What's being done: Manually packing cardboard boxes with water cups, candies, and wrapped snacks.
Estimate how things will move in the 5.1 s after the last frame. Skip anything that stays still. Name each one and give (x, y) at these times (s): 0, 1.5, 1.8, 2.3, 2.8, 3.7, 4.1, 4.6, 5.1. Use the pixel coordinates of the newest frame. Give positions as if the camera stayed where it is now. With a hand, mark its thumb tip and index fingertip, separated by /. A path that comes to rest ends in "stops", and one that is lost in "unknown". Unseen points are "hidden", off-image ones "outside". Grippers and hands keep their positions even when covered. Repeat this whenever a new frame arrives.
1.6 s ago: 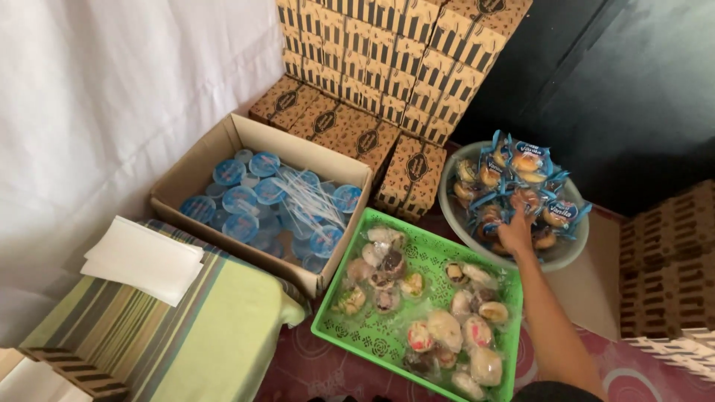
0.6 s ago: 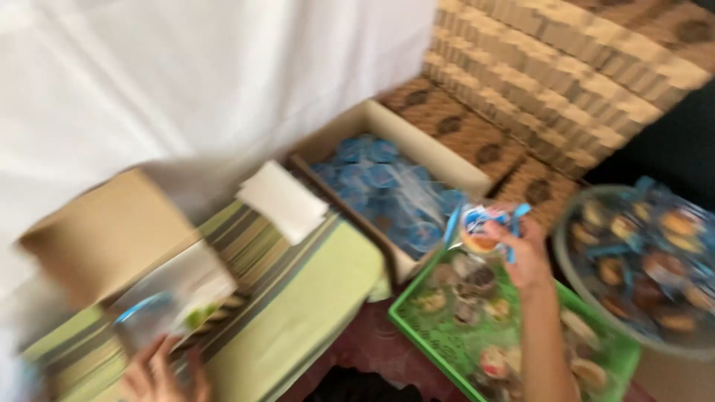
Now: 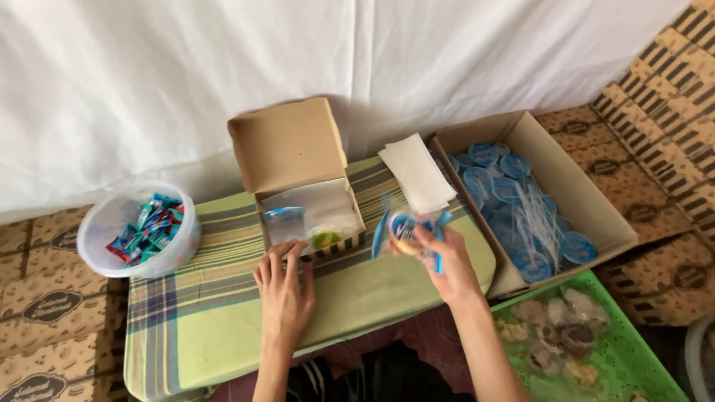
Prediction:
vanilla bun in blue wrapper: (408, 232) (310, 205) (317, 205) (304, 208) (301, 213) stops
printed cardboard snack box: (307, 207) (307, 207) (307, 207) (307, 207) (307, 207) (323, 230) (310, 213) (308, 202) (302, 202)
left hand: (309, 269)/(304, 240) (298, 258)/(299, 243) (300, 260)/(298, 243) (300, 264)/(298, 243) (299, 261)/(298, 242) (308, 294)/(304, 275) (288, 250)/(285, 222) (273, 187)/(276, 166) (176, 236)/(173, 222)
right hand: (417, 232)/(407, 219) (321, 201)/(308, 185) (328, 203)/(325, 192) (306, 214)/(299, 196) (336, 223)/(329, 206) (349, 255)/(344, 231) (345, 226)/(333, 215) (344, 225)/(336, 204) (347, 226)/(338, 207)

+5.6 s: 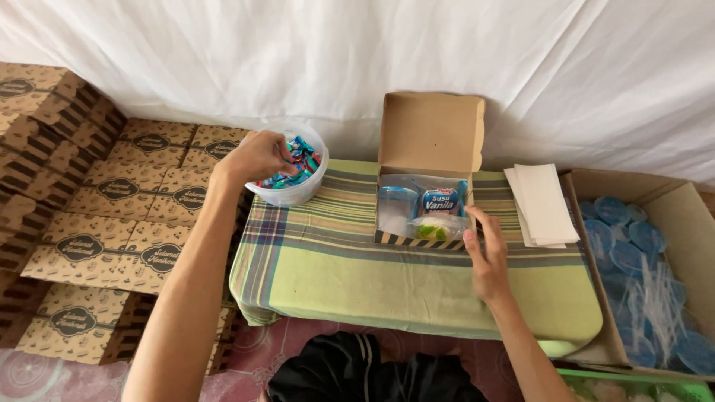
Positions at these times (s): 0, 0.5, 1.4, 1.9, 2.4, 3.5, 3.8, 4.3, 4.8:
teal wrapped candy: (281, 154) (354, 157) (447, 192) (446, 195) (443, 194) (443, 194) (443, 194) (443, 197) hidden
left hand: (291, 174)/(287, 165) (356, 153)/(361, 150) (449, 202)/(447, 188) (444, 190)/(436, 181) (414, 187)/(405, 188) (381, 146)/(381, 145) (375, 160)/(380, 146) (369, 178)/(385, 157) (377, 213)/(379, 186)
right hand: (466, 231)/(463, 209) (467, 229)/(464, 207) (469, 228)/(467, 206) (469, 228)/(466, 207) (468, 226)/(466, 204) (465, 230)/(473, 206) (464, 231)/(472, 207) (464, 232)/(472, 212) (476, 239)/(479, 207)

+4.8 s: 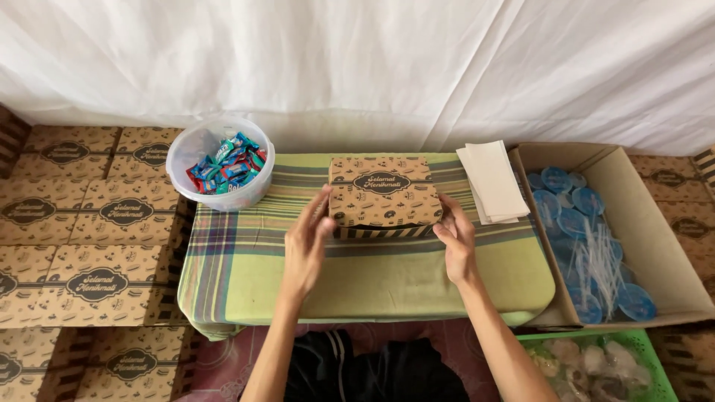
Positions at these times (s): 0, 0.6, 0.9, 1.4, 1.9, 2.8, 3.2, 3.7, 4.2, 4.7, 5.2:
printed cardboard snack box: (383, 197) (381, 197) (380, 198) (380, 200) (384, 207) (325, 222) (161, 253) outside outside (101, 388) (103, 379)
left hand: (330, 215)/(330, 186) (348, 234)/(340, 205) (361, 246)/(338, 215) (336, 222)/(335, 230) (328, 229)/(334, 225) (328, 253)/(246, 258) (139, 308)/(182, 294) outside outside outside outside
right hand: (434, 227)/(434, 196) (420, 229)/(425, 196) (436, 239)/(422, 203) (431, 235)/(423, 211) (418, 214)/(435, 173) (401, 222)/(405, 179) (375, 246)/(369, 235) (365, 255)/(359, 240) (358, 259)/(350, 247) stops

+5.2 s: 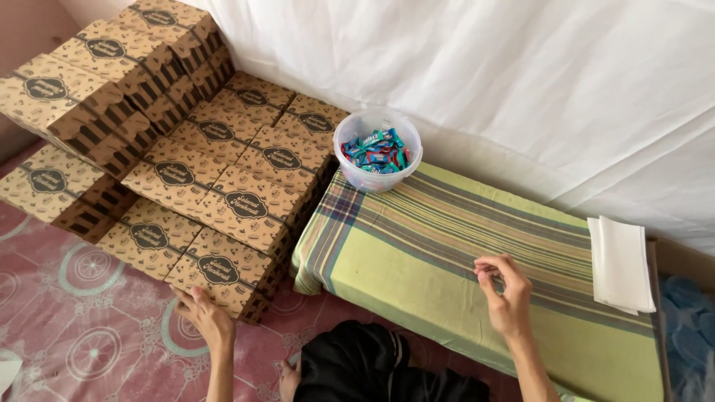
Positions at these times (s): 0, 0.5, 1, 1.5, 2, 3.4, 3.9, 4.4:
left hand: (192, 289)/(169, 286) (214, 272)/(230, 298) (441, 232)/(440, 209) (580, 277)/(573, 224) (688, 342)/(684, 284) outside unknown
right hand: (480, 274)/(476, 265) (495, 279)/(490, 290) (464, 296)/(451, 244) (521, 320)/(504, 283) (661, 351)/(633, 301) outside outside outside

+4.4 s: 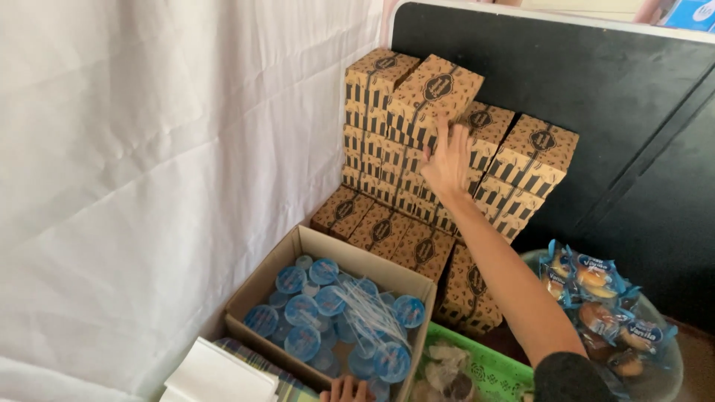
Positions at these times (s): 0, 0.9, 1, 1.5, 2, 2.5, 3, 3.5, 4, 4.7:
printed cardboard snack box: (433, 98) (414, 336) (413, 360) outside outside outside outside outside outside outside
left hand: (360, 383)/(359, 398) outside/(335, 372) outside/(323, 380) outside outside outside outside outside outside outside
right hand: (429, 145)/(440, 110) (407, 394)/(426, 375) outside outside outside outside outside outside outside outside

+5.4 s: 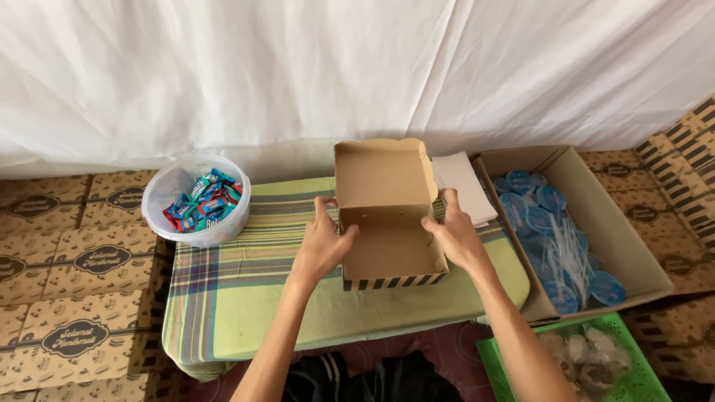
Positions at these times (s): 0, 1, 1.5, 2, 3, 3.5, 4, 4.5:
water cup with blue lid: hidden hidden hidden hidden hidden (539, 266) (556, 253) (551, 240)
clear wrapped straw: hidden hidden hidden (574, 233) hidden hidden (612, 247) (590, 230)
left hand: (350, 231)/(336, 205) (326, 251)/(305, 233) (304, 254)/(300, 244) (308, 253)/(305, 242) (305, 256)/(303, 246) (303, 252)/(304, 245) (304, 256)/(307, 250) (311, 258)/(311, 247)
right hand: (425, 224)/(434, 198) (530, 244)/(535, 233) (555, 276)/(566, 283) (562, 255)/(577, 262) (521, 262)/(528, 267) (536, 274)/(541, 266) (577, 256)/(578, 254) (558, 242)/(584, 249)

